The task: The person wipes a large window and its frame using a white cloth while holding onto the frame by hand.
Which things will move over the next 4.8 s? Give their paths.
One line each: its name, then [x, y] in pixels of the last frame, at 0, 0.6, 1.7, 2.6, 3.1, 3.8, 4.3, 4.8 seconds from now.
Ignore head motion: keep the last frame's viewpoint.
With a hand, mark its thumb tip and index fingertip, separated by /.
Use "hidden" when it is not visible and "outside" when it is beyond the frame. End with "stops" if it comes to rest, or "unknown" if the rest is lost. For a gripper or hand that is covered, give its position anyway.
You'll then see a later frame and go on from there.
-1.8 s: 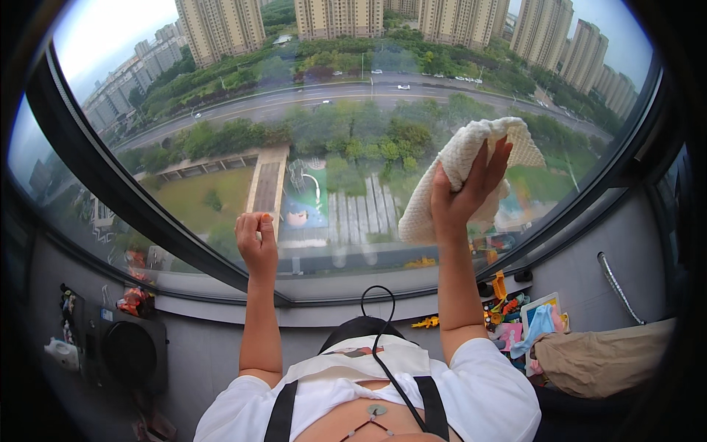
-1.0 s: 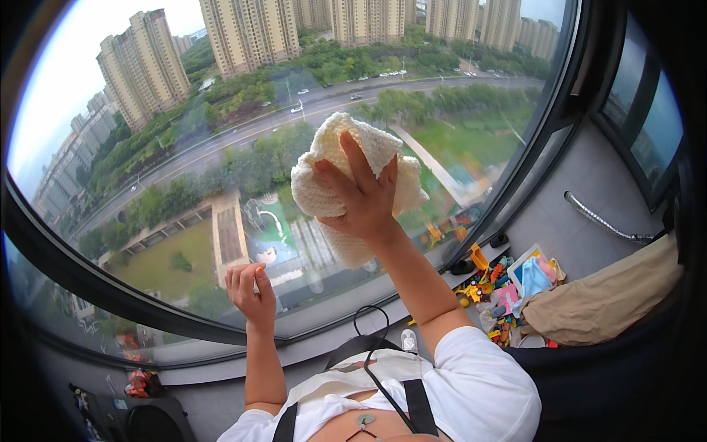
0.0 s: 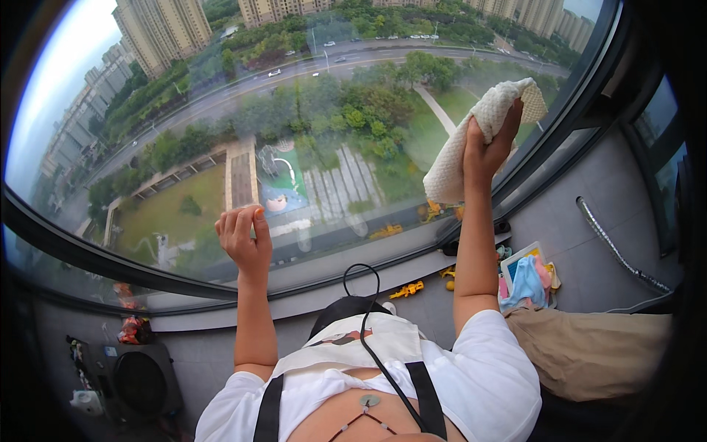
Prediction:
white textured cloth: [481, 133] [424, 134] [519, 150] [484, 204] [438, 190] [502, 187] [445, 190] [332, 229]
left hand: [255, 209]/[259, 211] [260, 210]/[261, 212] [317, 197]/[319, 198] [346, 212]/[345, 212] [329, 214]/[324, 206] [291, 236]/[285, 228] [297, 242]/[293, 229] [222, 267]/[216, 254]
right hand: [474, 119]/[508, 96] [392, 144]/[426, 99] [512, 140]/[537, 120] [486, 194]/[500, 182] [424, 193]/[438, 171] [507, 170]/[524, 161] [442, 178]/[468, 162] [319, 226]/[328, 208]

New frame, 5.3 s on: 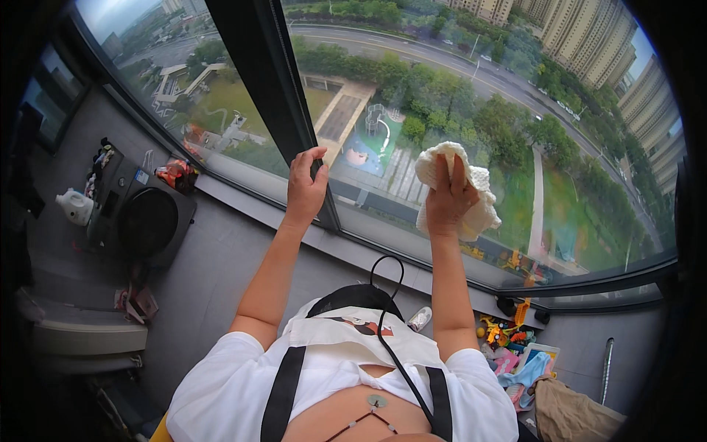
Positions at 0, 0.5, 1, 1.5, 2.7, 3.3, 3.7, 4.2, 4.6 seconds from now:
white textured cloth: [456, 186] [373, 101] [370, 177] [303, 98] [278, 154] [247, 162] [224, 146] [212, 130] [208, 123]
left hand: [323, 167]/[323, 152] [279, 194]/[279, 180] [245, 201]/[242, 189] [199, 189]/[199, 181] [169, 111]/[168, 107] [161, 116]/[165, 114] [156, 115]/[160, 112] [150, 114]/[154, 112] [143, 128]/[147, 125]
right hand: [439, 183]/[436, 157] [356, 103]/[336, 76] [350, 183]/[335, 177] [286, 107]/[269, 89] [283, 137]/[310, 136] [252, 146]/[273, 139] [232, 130]/[250, 118] [220, 121]/[223, 100] [215, 116]/[216, 95]

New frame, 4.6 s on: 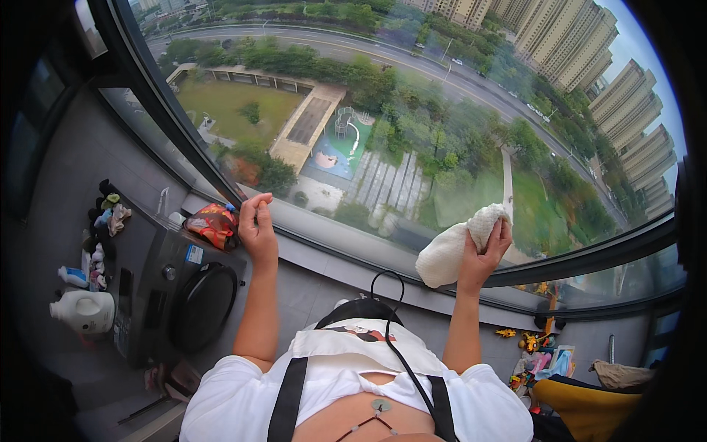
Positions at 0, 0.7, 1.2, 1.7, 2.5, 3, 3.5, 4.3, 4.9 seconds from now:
white textured cloth: [463, 242] [442, 202] [287, 126] [261, 121] [248, 147] [222, 129] [171, 86] [199, 130] [197, 121]
left hand: [263, 202]/[269, 197] [236, 185]/[239, 180] [148, 191]/[152, 186] [145, 193]/[150, 188] [148, 179]/[151, 177] [139, 170]/[143, 168] [122, 174]/[127, 171] [114, 178]/[119, 176] [86, 211]/[89, 208]
right hand: [468, 231]/[493, 215] [460, 189]/[494, 180] [279, 124]/[275, 87] [257, 127]/[244, 89] [243, 153]/[230, 140] [219, 136]/[203, 123] [170, 97]/[145, 78] [196, 135]/[177, 124] [197, 123]/[180, 108]

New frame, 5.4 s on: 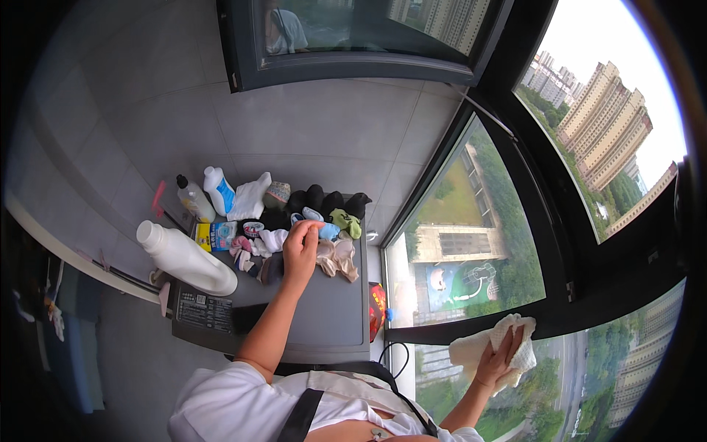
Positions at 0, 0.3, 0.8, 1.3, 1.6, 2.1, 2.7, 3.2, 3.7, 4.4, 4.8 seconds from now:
white textured cloth: [497, 349] [469, 314] [466, 289] [420, 297] [412, 334] outside outside [520, 432] [570, 402] outside outside
left hand: [314, 227]/[320, 226] [325, 218]/[329, 217] [299, 221]/[303, 216] [250, 268]/[250, 261] [247, 289]/[252, 283] [389, 322]/[396, 318] [469, 349]/[475, 343] [502, 354]/[514, 341] [511, 353]/[522, 331] [499, 350]/[512, 335] [500, 354]/[511, 346]
right hand: [495, 339]/[508, 327] [475, 305]/[488, 299] [477, 274]/[493, 264] [431, 284]/[448, 268] [419, 330]/[438, 321] outside [514, 435]/[535, 432] [510, 419]/[532, 406] [556, 388]/[592, 372] outside outside

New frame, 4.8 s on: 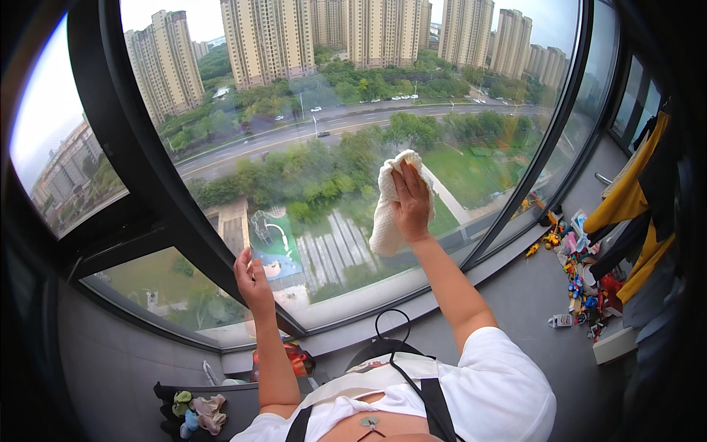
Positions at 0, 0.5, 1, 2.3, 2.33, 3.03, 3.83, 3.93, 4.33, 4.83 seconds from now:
white textured cloth: [399, 200] [449, 267] [510, 261] [552, 148] [550, 148] [543, 155] [556, 127] [555, 131] [525, 190] [544, 177]
left hand: [256, 261]/[249, 249] [318, 277]/[314, 266] [383, 241]/[378, 231] [521, 182]/[526, 175] [521, 182]/[526, 175] [523, 176]/[529, 168] [525, 166]/[531, 160] stops
right hand: [396, 197]/[391, 172] [458, 242]/[470, 230] [520, 247]/[534, 239] [559, 138]/[569, 130] [557, 137]/[566, 129] [534, 155]/[542, 141] [546, 117]/[573, 101] [544, 123]/[571, 105] [517, 188]/[525, 172] [542, 174]/[553, 159]

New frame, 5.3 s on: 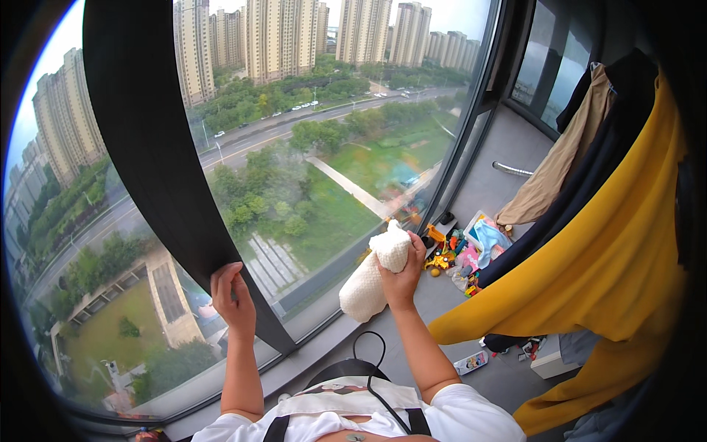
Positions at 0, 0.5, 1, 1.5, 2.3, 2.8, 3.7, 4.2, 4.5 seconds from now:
white textured cloth: [376, 271] [407, 191] [406, 143] [401, 154] [447, 130] [453, 136] [470, 163] stops
left hand: [231, 277]/[235, 267] [248, 248]/[254, 242] [290, 216]/[291, 207] [305, 214]/[305, 201] [391, 168]/[400, 158] [409, 156]/[418, 147] [410, 152]/[415, 147] [413, 154]/[415, 147] [439, 149]/[442, 143]
right hand: [377, 258]/[400, 236] [410, 179]/[436, 166] [400, 137]/[426, 118] [385, 157]/[394, 134] [442, 123]/[450, 112] [447, 130]/[455, 118] [472, 160]/[472, 153] stops

